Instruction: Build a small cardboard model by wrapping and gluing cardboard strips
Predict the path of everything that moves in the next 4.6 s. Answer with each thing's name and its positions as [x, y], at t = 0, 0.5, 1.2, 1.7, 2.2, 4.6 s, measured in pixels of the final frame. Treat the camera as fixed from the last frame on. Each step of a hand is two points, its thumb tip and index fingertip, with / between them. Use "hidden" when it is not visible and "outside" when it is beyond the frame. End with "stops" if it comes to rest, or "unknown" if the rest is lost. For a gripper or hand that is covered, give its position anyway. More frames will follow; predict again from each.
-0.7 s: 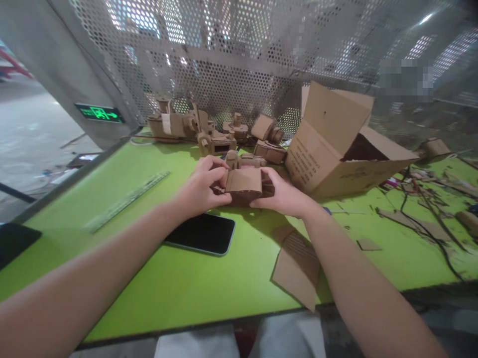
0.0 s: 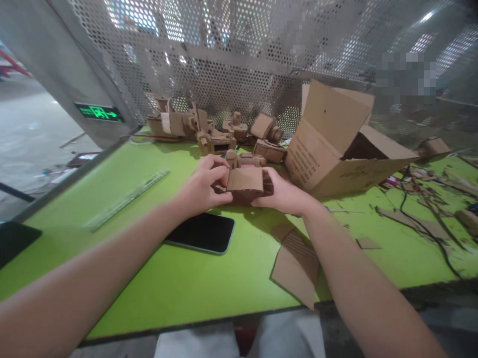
long folded cardboard strip: [246, 181] [242, 181] [237, 177] [240, 171] [238, 151] [194, 175]
left hand: [229, 192]/[220, 190] [225, 191]/[217, 189] [220, 189]/[212, 187] [226, 192]/[219, 176] [213, 176]/[203, 148] [174, 152]/[163, 130]
right hand: [253, 206]/[255, 174] [247, 208]/[253, 169] [260, 180]/[255, 173] [262, 177]/[257, 173] [290, 157]/[287, 142] [329, 163]/[315, 146]

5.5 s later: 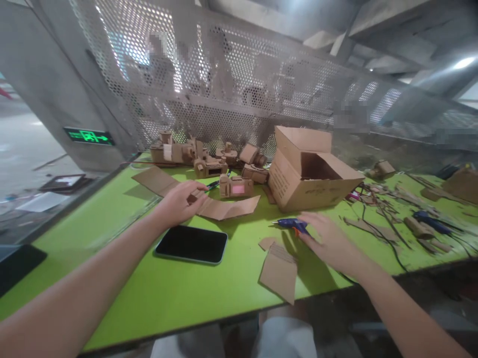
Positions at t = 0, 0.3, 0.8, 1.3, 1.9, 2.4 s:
open cardboard box: [310, 175] [310, 175] [310, 175] [310, 175] [333, 146] [354, 124]
left hand: [206, 197]/[207, 192] [212, 204]/[213, 193] [201, 200]/[199, 193] [201, 201]/[199, 197] [201, 201]/[200, 197] [203, 200]/[205, 200]
right hand: [302, 234]/[296, 221] [302, 245]/[295, 227] [322, 222]/[319, 217] [333, 211]/[347, 189] [316, 161]/[328, 155] [327, 161]/[344, 157]

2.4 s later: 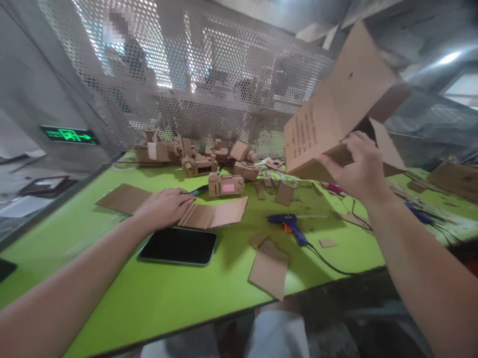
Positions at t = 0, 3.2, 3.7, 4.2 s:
open cardboard box: [342, 119] [298, 172] [296, 170] [384, 86]

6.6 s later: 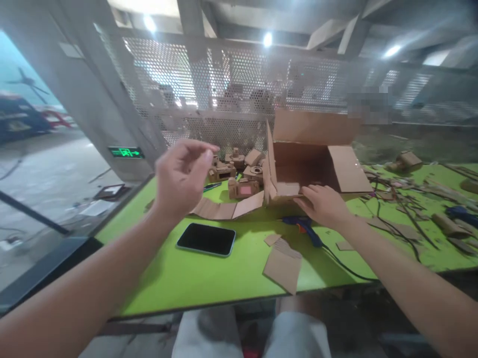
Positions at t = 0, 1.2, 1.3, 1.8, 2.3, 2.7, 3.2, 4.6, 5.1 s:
open cardboard box: [310, 171] [347, 158] [337, 168] [305, 178] [305, 178] [305, 178] [305, 178] [297, 179] [297, 178]
green utility knife: [212, 186] [212, 186] [212, 186] [207, 171] [260, 221] [280, 216] [308, 176] [295, 180] [292, 179]
left hand: [210, 159]/[212, 159] [195, 191]/[191, 190] [196, 192]/[192, 191] [203, 179]/[201, 176] [263, 231]/[261, 222] [266, 235]/[259, 226] [286, 207]/[280, 209] [262, 159]/[255, 169] [261, 159]/[253, 169]
right hand: [294, 200]/[302, 200] [334, 180]/[335, 180] [326, 183]/[324, 183] [288, 187]/[283, 170] [281, 220]/[259, 209] [299, 225]/[307, 193] [305, 188]/[296, 189] [293, 184]/[309, 185] [290, 182]/[306, 184]

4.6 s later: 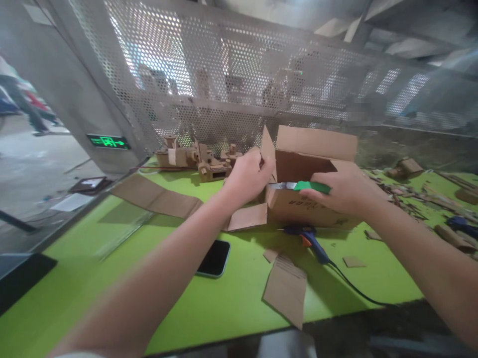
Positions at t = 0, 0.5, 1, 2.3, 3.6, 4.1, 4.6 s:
green utility knife: [302, 186] [300, 185] [298, 183] [293, 159] stops
left hand: [267, 161]/[259, 172] [266, 161]/[257, 173] [275, 160]/[263, 175] [263, 169]/[261, 185] unknown
right hand: [301, 191]/[318, 193] [298, 189]/[315, 192] [295, 186]/[311, 190] [291, 155]/[283, 151] stops

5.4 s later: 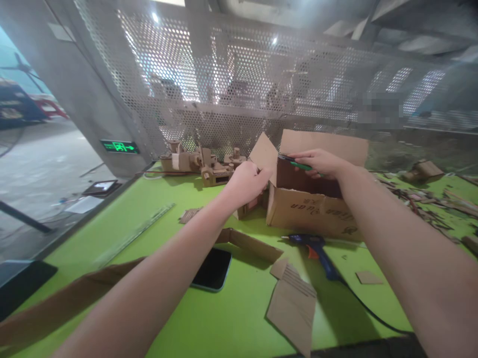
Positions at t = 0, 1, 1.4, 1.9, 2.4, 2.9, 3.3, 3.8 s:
green utility knife: [297, 163] [300, 170] [301, 173] [284, 163] stops

